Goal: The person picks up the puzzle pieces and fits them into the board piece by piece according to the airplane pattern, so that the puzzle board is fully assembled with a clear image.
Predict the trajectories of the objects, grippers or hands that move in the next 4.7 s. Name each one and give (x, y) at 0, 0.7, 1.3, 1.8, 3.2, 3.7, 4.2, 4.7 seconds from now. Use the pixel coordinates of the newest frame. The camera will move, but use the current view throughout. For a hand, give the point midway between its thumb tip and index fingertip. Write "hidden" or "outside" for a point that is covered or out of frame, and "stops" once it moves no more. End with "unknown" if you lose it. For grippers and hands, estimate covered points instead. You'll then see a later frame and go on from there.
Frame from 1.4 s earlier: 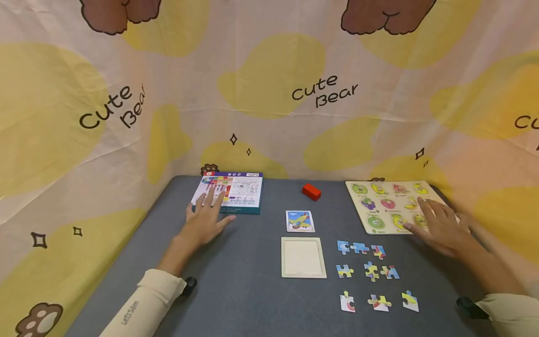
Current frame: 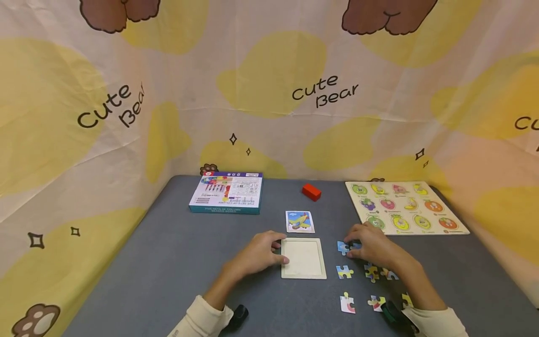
sky-blue corner puzzle piece: (343, 247) (342, 249) (338, 249) (318, 254) (288, 246) stops
left hand: (285, 250) (283, 259) (283, 259) (283, 258) (283, 258) (286, 260) stops
right hand: (342, 252) (342, 254) (339, 253) (318, 256) (289, 248) (290, 247) (296, 245) (330, 245)

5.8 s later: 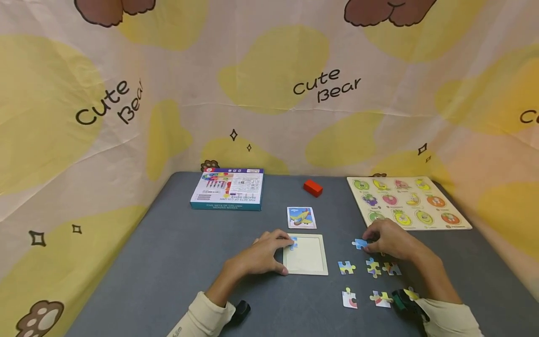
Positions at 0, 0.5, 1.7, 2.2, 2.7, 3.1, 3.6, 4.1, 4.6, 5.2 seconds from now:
sky-blue edge puzzle piece: (360, 243) (358, 243) (324, 241) (308, 241) stops
right hand: (361, 247) (358, 247) (324, 244) (308, 244) (304, 245) (303, 244) (303, 244) (303, 244) (310, 241) (352, 241)

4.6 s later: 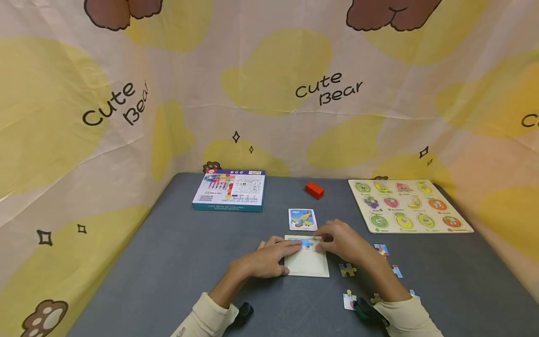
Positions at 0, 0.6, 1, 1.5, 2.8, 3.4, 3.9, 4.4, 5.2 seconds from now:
blue and red corner puzzle piece: (382, 249) (381, 249) (381, 249) (382, 250) (380, 248) (346, 246) (324, 245) (317, 245) (316, 245)
right hand: (311, 243) (353, 243) (373, 248) (380, 252) (378, 254) (344, 251) (323, 249) (316, 249) (313, 247)

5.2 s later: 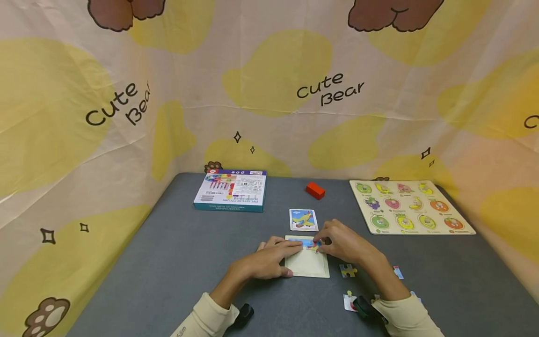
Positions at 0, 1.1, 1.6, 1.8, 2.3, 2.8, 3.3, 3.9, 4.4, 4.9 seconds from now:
blue and yellow edge puzzle piece: (348, 271) (348, 271) (348, 271) (347, 270) (348, 269) (348, 270) (347, 269) (348, 269) (332, 263) (309, 258)
right hand: (313, 247) (323, 250) (340, 269) (344, 272) (345, 274) (346, 275) (346, 275) (347, 274) (332, 267) (310, 260)

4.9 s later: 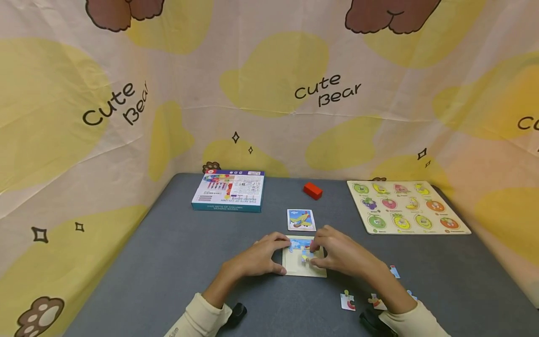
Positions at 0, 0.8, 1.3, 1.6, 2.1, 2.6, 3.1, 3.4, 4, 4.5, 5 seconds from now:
blue and yellow edge puzzle piece: (307, 257) (291, 254) stops
right hand: (308, 260) (291, 256) (292, 256) (291, 257) (291, 256) (292, 254) (292, 254) (294, 252) (322, 255) (351, 263) (369, 272)

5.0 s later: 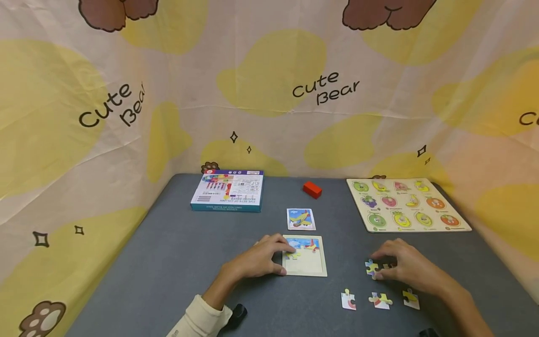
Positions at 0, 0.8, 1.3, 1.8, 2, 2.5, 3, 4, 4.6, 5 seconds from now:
yellow and blue four-tab puzzle piece: (372, 268) (372, 269) (372, 268) (369, 265) (365, 264) (346, 255) (320, 253) (304, 253) stops
right hand: (369, 271) (372, 275) (371, 274) (369, 271) (365, 270) (345, 260) (322, 256) (304, 255) stops

